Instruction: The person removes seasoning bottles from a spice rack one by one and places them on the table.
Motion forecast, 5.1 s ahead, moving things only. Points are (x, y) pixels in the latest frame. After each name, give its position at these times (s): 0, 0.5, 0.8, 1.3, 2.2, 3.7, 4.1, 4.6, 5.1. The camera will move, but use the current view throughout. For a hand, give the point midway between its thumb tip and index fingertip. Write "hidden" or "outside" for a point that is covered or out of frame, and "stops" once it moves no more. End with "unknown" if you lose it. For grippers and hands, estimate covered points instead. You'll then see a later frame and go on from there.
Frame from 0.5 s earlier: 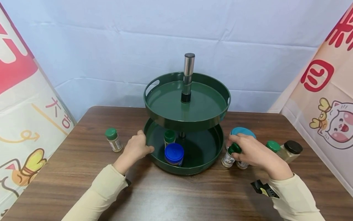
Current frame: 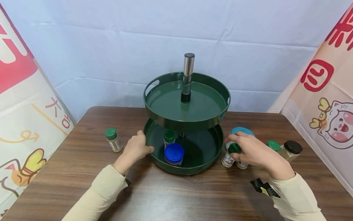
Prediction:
left hand: (152, 142) (152, 142) (152, 142) (152, 142) (152, 142) (151, 141) (153, 141) (155, 145) (164, 139)
right hand: (231, 150) (225, 148) (220, 149) (210, 149) (218, 152) (221, 156) stops

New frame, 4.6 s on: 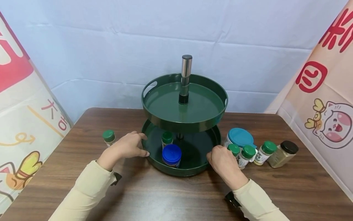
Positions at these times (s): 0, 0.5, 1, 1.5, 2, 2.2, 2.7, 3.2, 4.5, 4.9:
green-capped bottle of yellowish spice: (167, 141) (167, 141) (167, 141) (168, 141) (163, 140) (159, 141) (154, 141) (145, 137) (126, 143) (127, 143)
left hand: (153, 146) (163, 140) (172, 136) (176, 137) (170, 135) (165, 135) (160, 137) (149, 135) (130, 138) (130, 139)

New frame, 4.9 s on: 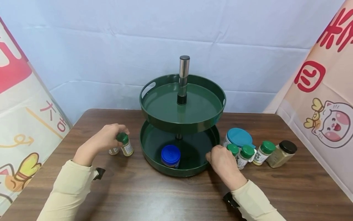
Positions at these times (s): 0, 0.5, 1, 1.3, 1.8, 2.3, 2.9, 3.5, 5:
left hand: (129, 140) (131, 140) (131, 138) (130, 136) (137, 137) (154, 147) (171, 153) (185, 158) (181, 148)

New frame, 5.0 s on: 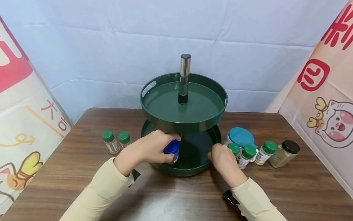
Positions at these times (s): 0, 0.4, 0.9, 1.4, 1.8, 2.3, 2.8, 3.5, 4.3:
small jar with blue lid: (172, 150) (166, 151) (151, 152) (139, 158) (132, 160) (124, 160) (119, 159) stops
left hand: (182, 148) (175, 149) (160, 152) (147, 157) (140, 161) (130, 160) (125, 158) stops

